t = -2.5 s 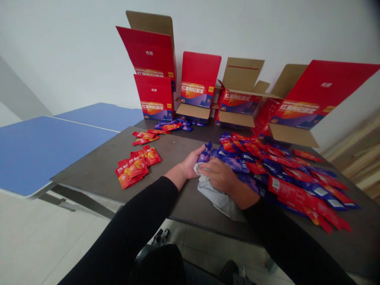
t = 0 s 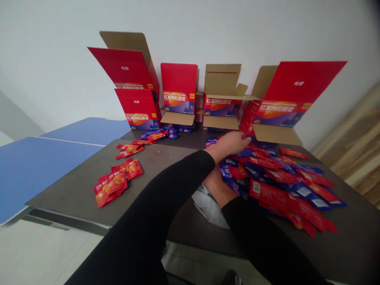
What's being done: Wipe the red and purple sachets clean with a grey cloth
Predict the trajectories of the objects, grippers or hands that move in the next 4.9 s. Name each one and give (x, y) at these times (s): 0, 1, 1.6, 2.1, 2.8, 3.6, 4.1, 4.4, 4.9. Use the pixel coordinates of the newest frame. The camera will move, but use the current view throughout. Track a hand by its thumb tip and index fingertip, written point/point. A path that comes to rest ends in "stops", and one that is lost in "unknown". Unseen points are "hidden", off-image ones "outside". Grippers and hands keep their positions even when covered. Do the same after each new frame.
grey cloth: hidden (205, 199) (205, 199) (205, 197) (205, 197) (198, 208) (204, 205) (205, 202) (206, 196)
red sachet: hidden hidden hidden hidden (178, 159) (185, 161) (188, 176) (189, 176) (187, 166)

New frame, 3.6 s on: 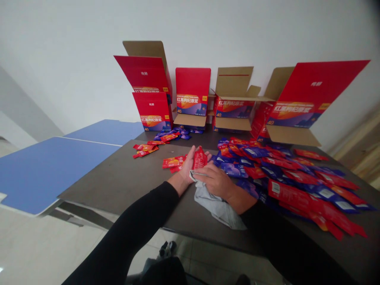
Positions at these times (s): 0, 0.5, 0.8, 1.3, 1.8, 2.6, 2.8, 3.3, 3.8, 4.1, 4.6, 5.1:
grey cloth: (216, 205) (221, 203) (222, 200) (222, 195) (223, 199) (218, 205) (217, 205) (222, 199) (220, 195) (219, 200) (222, 197) (221, 195)
red sachet: (200, 160) (204, 174) (205, 174) (202, 165) (203, 168) (197, 162) (200, 161) (202, 170) (196, 155) (199, 158) (205, 172) (201, 165)
left hand: (195, 147)/(204, 149) (209, 157)/(216, 160) (210, 176)/(217, 164) (204, 158)/(209, 155) (206, 156)/(209, 157) (196, 148)/(206, 153) (202, 153)/(207, 159) (207, 162)/(210, 166) (198, 153)/(200, 149) (196, 148)/(208, 153) (208, 157)/(215, 163) (201, 152)/(211, 158)
right hand: (203, 178)/(192, 178) (213, 167)/(202, 162) (219, 166)/(208, 156) (223, 164)/(213, 155) (218, 170)/(206, 166) (208, 176)/(196, 175) (205, 177)/(194, 176) (222, 164)/(213, 155) (223, 164)/(215, 155) (212, 172)/(200, 171) (220, 165)/(210, 157) (223, 164)/(213, 156)

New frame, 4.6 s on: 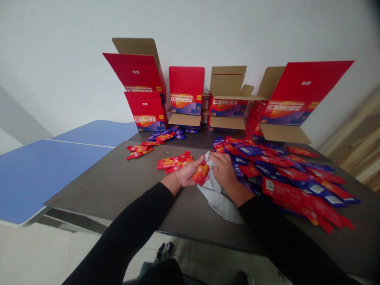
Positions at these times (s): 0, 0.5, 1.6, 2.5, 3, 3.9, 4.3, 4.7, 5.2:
red sachet: (201, 173) (197, 165) (198, 173) hidden hidden hidden hidden hidden hidden
red sachet: hidden hidden hidden hidden hidden hidden hidden (169, 164) (186, 157)
left hand: (203, 157)/(211, 163) (197, 152)/(206, 158) (201, 173)/(206, 172) unknown
right hand: (216, 165)/(206, 157) (218, 164)/(209, 155) (216, 163)/(211, 154) (208, 165)/(202, 159) unknown

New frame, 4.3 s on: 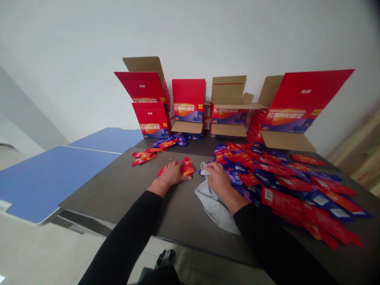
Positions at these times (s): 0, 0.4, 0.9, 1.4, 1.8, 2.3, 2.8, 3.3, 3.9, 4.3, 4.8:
grey cloth: (213, 205) (214, 205) (213, 205) (211, 213) (212, 212) (216, 208) (219, 203) (216, 211) (219, 205) (218, 204) (215, 205)
red sachet: hidden (171, 171) (186, 164) (194, 168) (199, 173) (201, 179) (201, 176) (198, 168) (200, 180) (194, 170) (192, 164)
left hand: (192, 180)/(185, 163) (178, 181)/(174, 166) (178, 152)/(193, 156) (189, 158)/(203, 161) (200, 164)/(206, 173) (202, 165)/(208, 177) (203, 169)/(209, 173) (197, 162)/(206, 160) (203, 173)/(210, 172) (193, 160)/(202, 161) (193, 159)/(196, 154)
right hand: (211, 175)/(202, 170) (211, 175)/(202, 170) (211, 175)/(202, 167) (196, 188)/(185, 188) (204, 182)/(193, 179) (214, 174)/(205, 163) (219, 167)/(215, 158) (205, 188)/(196, 186) (217, 174)/(208, 166) (220, 169)/(215, 162) (215, 176)/(207, 167)

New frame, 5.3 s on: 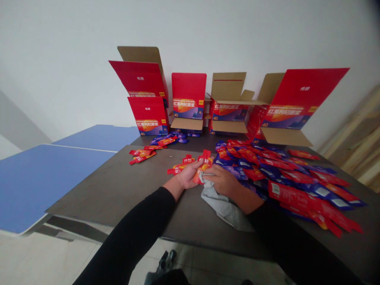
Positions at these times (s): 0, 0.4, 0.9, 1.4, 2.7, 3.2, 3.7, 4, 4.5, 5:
red sachet: (203, 166) (205, 175) (200, 171) (201, 176) (188, 160) (231, 147) hidden hidden hidden hidden
left hand: (205, 159)/(214, 160) (208, 165)/(215, 166) (201, 157)/(210, 165) (201, 156)/(208, 173) (187, 154)/(193, 150) (238, 143)/(238, 142) (251, 145)/(247, 148) (209, 144)/(208, 149) (195, 176)/(185, 160) unknown
right hand: (214, 181)/(202, 182) (219, 173)/(209, 165) (218, 174)/(207, 167) (211, 179)/(199, 174) (213, 170)/(207, 163) (212, 171)/(205, 163) (209, 167)/(205, 161) (214, 171)/(207, 163) stops

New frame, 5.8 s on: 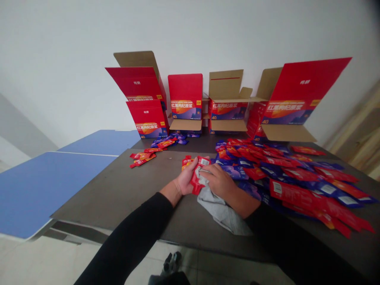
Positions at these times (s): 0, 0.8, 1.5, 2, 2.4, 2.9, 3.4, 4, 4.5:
grey cloth: (220, 211) (220, 210) (221, 206) (223, 203) (223, 202) (221, 205) (222, 202) stops
red sachet: (199, 173) (195, 172) (198, 181) (199, 168) (199, 161) (200, 157) (206, 165) (202, 162) (206, 171)
left hand: (198, 158)/(209, 159) (193, 156)/(206, 160) (206, 168)/(207, 175) (200, 163)/(202, 162) (192, 157)/(190, 156) (200, 162)/(205, 157) (203, 163)/(209, 160) (208, 174)/(207, 156) (211, 183)/(215, 165)
right hand: (208, 176)/(197, 174) (207, 180)/(195, 178) (216, 172)/(208, 163) (222, 166)/(216, 159) (223, 166)/(217, 158) (214, 177)/(200, 173) (219, 170)/(209, 161) stops

